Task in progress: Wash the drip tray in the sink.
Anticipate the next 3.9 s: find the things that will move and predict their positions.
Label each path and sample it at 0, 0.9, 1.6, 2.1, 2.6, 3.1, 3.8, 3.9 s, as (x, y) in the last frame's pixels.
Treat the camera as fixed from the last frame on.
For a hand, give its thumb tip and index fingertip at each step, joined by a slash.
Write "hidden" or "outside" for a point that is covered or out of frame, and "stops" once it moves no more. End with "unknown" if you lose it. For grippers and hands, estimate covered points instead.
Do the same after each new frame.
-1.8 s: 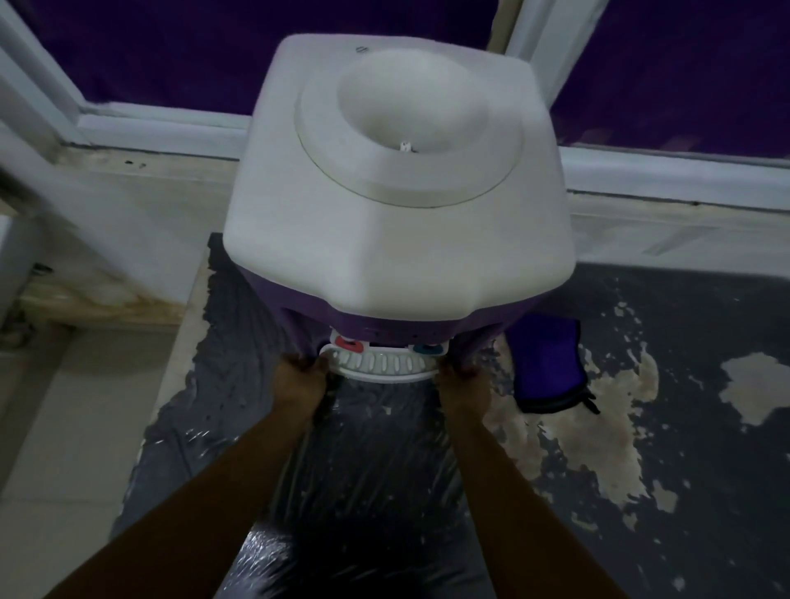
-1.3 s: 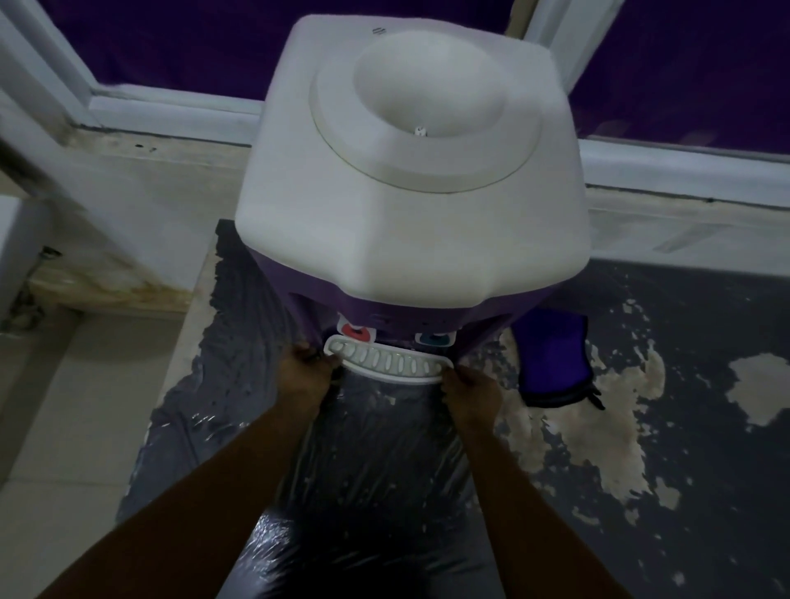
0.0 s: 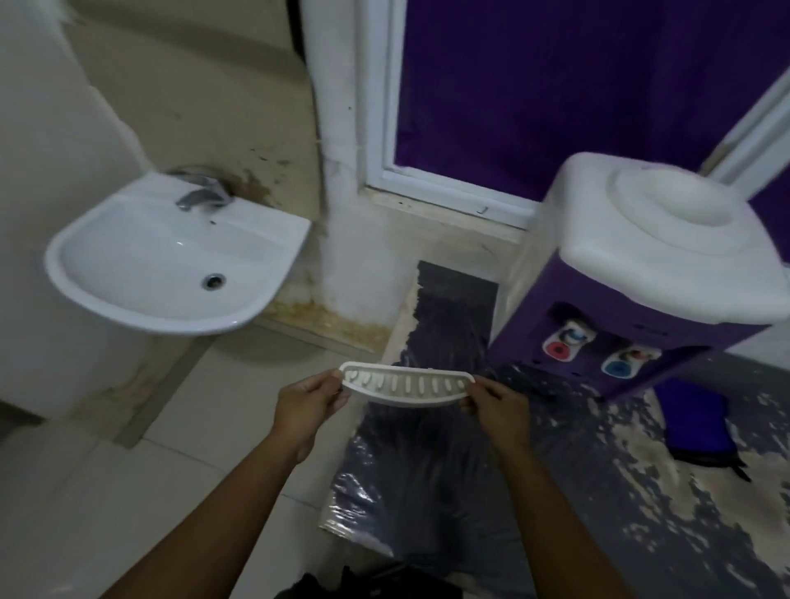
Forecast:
white slotted drip tray: (406, 384) (188, 323) (182, 273) (170, 275) (151, 259) (161, 265) stops
left hand: (339, 377)/(345, 374) (111, 328)/(123, 328) (131, 269)/(136, 274) (125, 264)/(130, 267) (125, 268)/(124, 267) (138, 268)/(134, 274) (135, 253)/(128, 268) (136, 254)/(129, 269)
right hand: (469, 388)/(466, 382) (252, 315)/(252, 312) (235, 274)/(233, 269) (216, 275)/(213, 273) (195, 247)/(196, 255) (210, 253)/(204, 267) (212, 258)/(204, 277) (213, 260)/(205, 278)

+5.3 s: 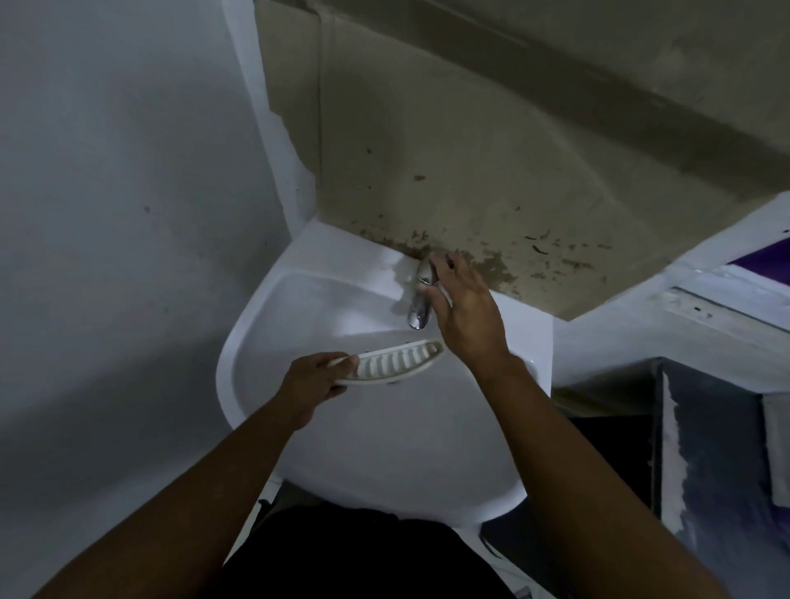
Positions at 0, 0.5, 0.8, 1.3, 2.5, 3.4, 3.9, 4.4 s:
white slotted drip tray: (388, 363) (374, 356) (363, 368) (366, 361) (362, 374) (349, 370) (363, 364) (410, 348)
left hand: (354, 356)/(353, 358) (341, 357)/(341, 360) (335, 373)/(343, 377) (354, 386)/(350, 397) (325, 393)/(328, 381) (294, 362)/(311, 390) (307, 351)/(331, 387) (400, 335)/(348, 326)
right hand: (426, 283)/(432, 256) (431, 333)/(443, 315) (382, 332)/(396, 328) (393, 288)/(390, 312) (402, 322)/(395, 339) (363, 339)/(377, 336) (400, 318)/(400, 337) (465, 339)/(454, 347)

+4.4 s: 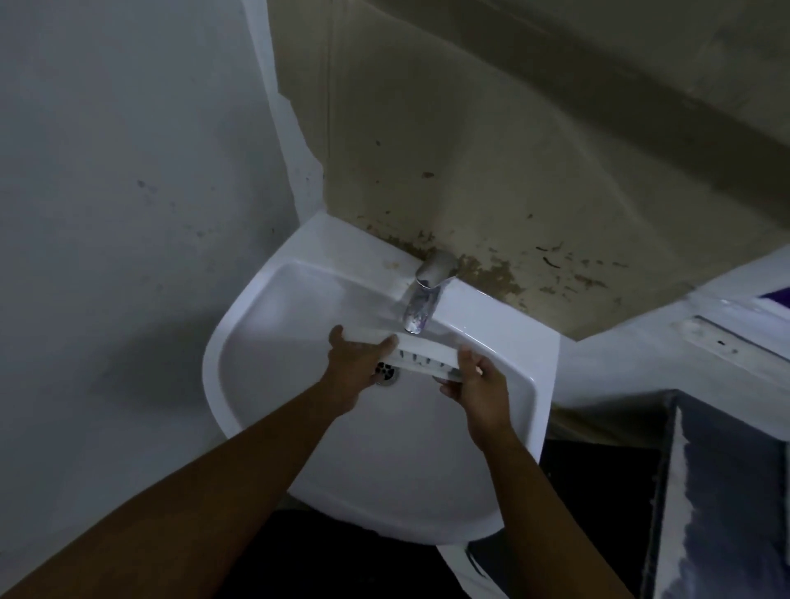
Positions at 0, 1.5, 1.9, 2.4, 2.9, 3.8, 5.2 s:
white slotted drip tray: (405, 352) (449, 373) (402, 351) (346, 351) (347, 348) (360, 346) (381, 351)
left hand: (395, 337)/(344, 323) (420, 335)/(414, 348) (376, 337)/(368, 334) (314, 343)/(308, 344) (318, 343)/(309, 348) (335, 346)/(322, 344) (352, 339)/(344, 341)
right hand: (462, 349)/(451, 356) (508, 388)/(502, 367) (414, 351)/(461, 330) (375, 347)/(387, 343) (383, 333)/(379, 337) (378, 333)/(389, 343) (414, 336)/(436, 338)

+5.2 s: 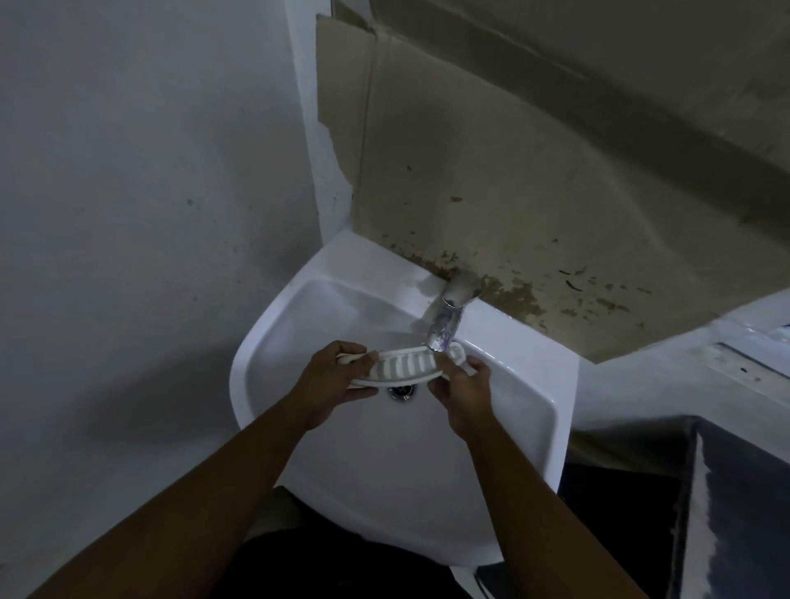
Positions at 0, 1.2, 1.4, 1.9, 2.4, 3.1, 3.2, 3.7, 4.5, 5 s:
white slotted drip tray: (402, 367) (461, 380) (450, 378) (399, 373) (372, 363) (381, 366) (383, 366) (376, 370) (380, 356) (447, 374)
left hand: (376, 354)/(368, 356) (413, 349)/(406, 356) (413, 346)/(398, 348) (372, 358)/(373, 337) (351, 387)/(353, 354) (358, 390)/(357, 352) (360, 391)/(360, 355) (353, 392)/(354, 356) (345, 370)/(339, 358) (394, 373)/(402, 370)
right hand: (435, 353)/(455, 356) (497, 399)/(504, 376) (486, 399)/(491, 374) (428, 356)/(449, 365) (407, 348)/(416, 349) (410, 362)/(422, 353) (414, 362)/(425, 352) (409, 366)/(421, 355) (437, 356)/(437, 347) (503, 389)/(504, 372)

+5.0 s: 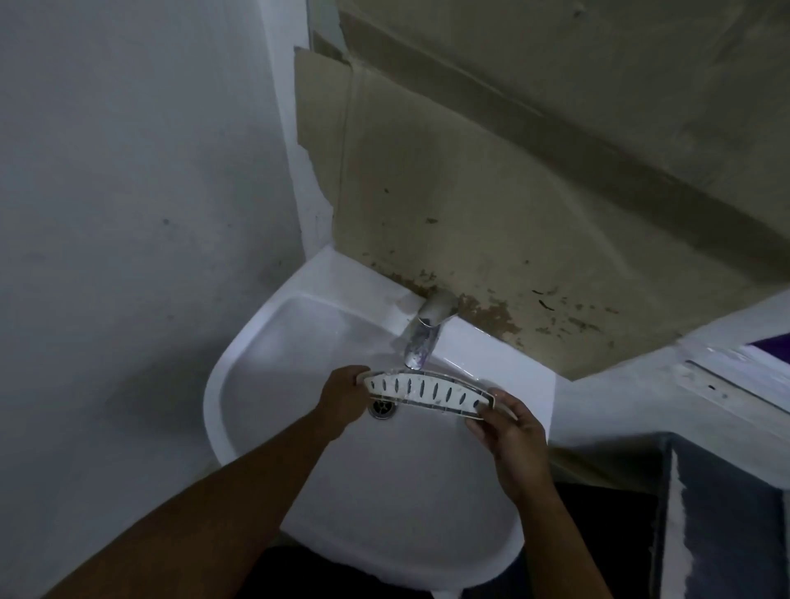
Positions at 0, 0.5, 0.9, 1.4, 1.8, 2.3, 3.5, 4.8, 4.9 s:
white slotted drip tray: (426, 392) (451, 400) (430, 397) (383, 389) (345, 386) (347, 387) (407, 386) (429, 406) (423, 406)
left hand: (373, 391)/(381, 388) (402, 374)/(407, 373) (404, 355)/(392, 369) (374, 387)/(348, 384) (349, 384)/(336, 370) (331, 384)/(331, 381) (349, 360)/(360, 371) (387, 369)/(390, 376) (382, 379)/(390, 388)
right hand: (480, 407)/(482, 390) (502, 424)/(501, 418) (477, 410)/(477, 411) (406, 386)/(421, 388) (360, 380)/(371, 350) (366, 365)/(369, 359) (461, 370)/(438, 387) (463, 415)/(469, 401) (459, 412)/(464, 394)

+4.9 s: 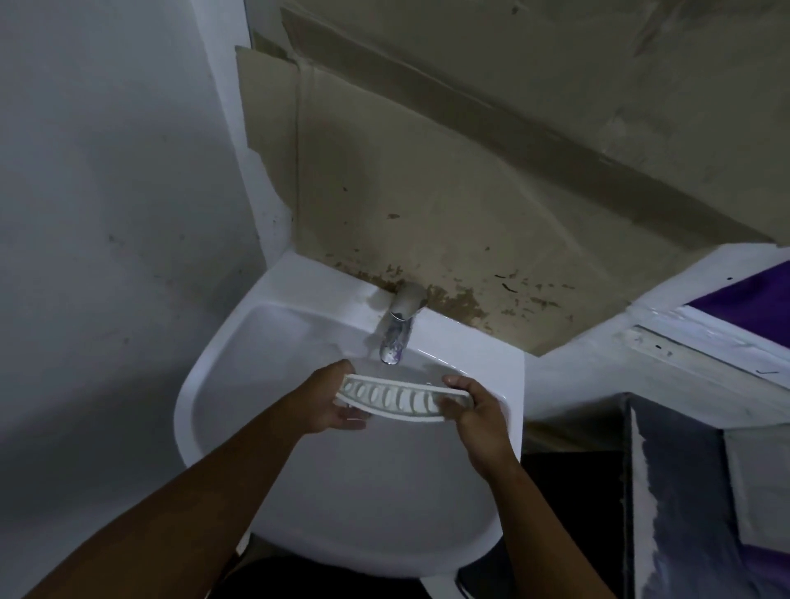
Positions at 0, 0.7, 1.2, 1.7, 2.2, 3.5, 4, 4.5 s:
white slotted drip tray: (402, 399) (340, 399) (343, 392) (343, 389) (323, 396) (440, 389) (424, 389) (381, 379)
left hand: (360, 378)/(369, 386) (337, 393)/(327, 389) (339, 406)/(330, 387) (332, 403)/(324, 385) (260, 369)/(294, 391) (377, 369)/(379, 384) (371, 365)/(382, 356) (341, 372)/(340, 362)
right hand: (438, 400)/(441, 381) (344, 352)/(367, 352) (345, 373)/(356, 373) (355, 367)/(367, 359) (373, 354)/(372, 363) (497, 365)/(488, 367) (465, 385)/(460, 390) (418, 387)/(424, 365)

